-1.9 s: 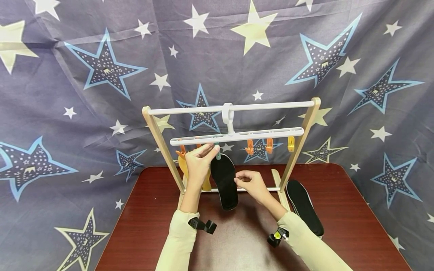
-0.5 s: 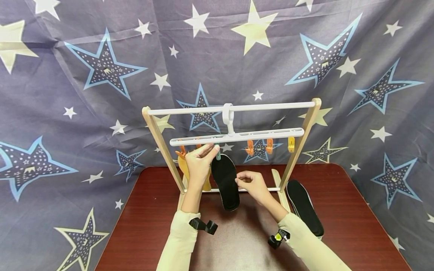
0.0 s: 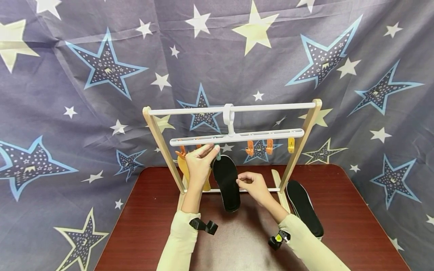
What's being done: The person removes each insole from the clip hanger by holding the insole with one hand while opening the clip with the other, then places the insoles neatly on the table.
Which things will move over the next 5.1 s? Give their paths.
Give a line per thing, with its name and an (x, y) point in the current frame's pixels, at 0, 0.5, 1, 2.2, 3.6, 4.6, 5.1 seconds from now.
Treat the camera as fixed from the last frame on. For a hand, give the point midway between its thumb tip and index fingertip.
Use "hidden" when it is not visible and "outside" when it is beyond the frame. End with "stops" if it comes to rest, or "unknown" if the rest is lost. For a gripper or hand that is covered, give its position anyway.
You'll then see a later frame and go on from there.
black insole: (227, 183) (229, 183) (233, 182) (243, 180) (271, 178) (299, 174) (306, 175)
right hand: (231, 179) (233, 180) (237, 179) (248, 178) (273, 177) (297, 174) (306, 175)

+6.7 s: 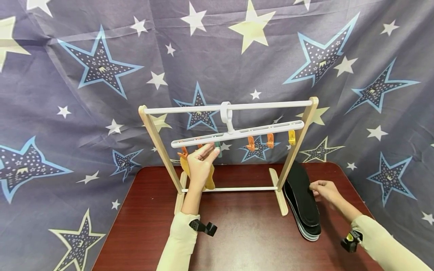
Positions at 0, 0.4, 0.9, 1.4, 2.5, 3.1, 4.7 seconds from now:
black insole: (302, 193) (303, 199) (302, 201) (302, 203) stops
right hand: (301, 187) (302, 192) (301, 194) (301, 197) stops

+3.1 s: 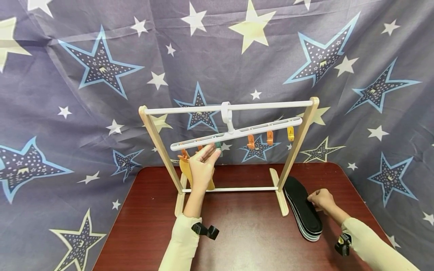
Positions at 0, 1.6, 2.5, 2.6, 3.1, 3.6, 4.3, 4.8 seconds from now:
left hand: (212, 146) (213, 147) (208, 151) (204, 152) (187, 153) (189, 153) (196, 148) (198, 148)
right hand: (303, 200) (302, 200) (293, 186) (289, 185) (268, 177) (250, 170) (230, 166) (216, 168)

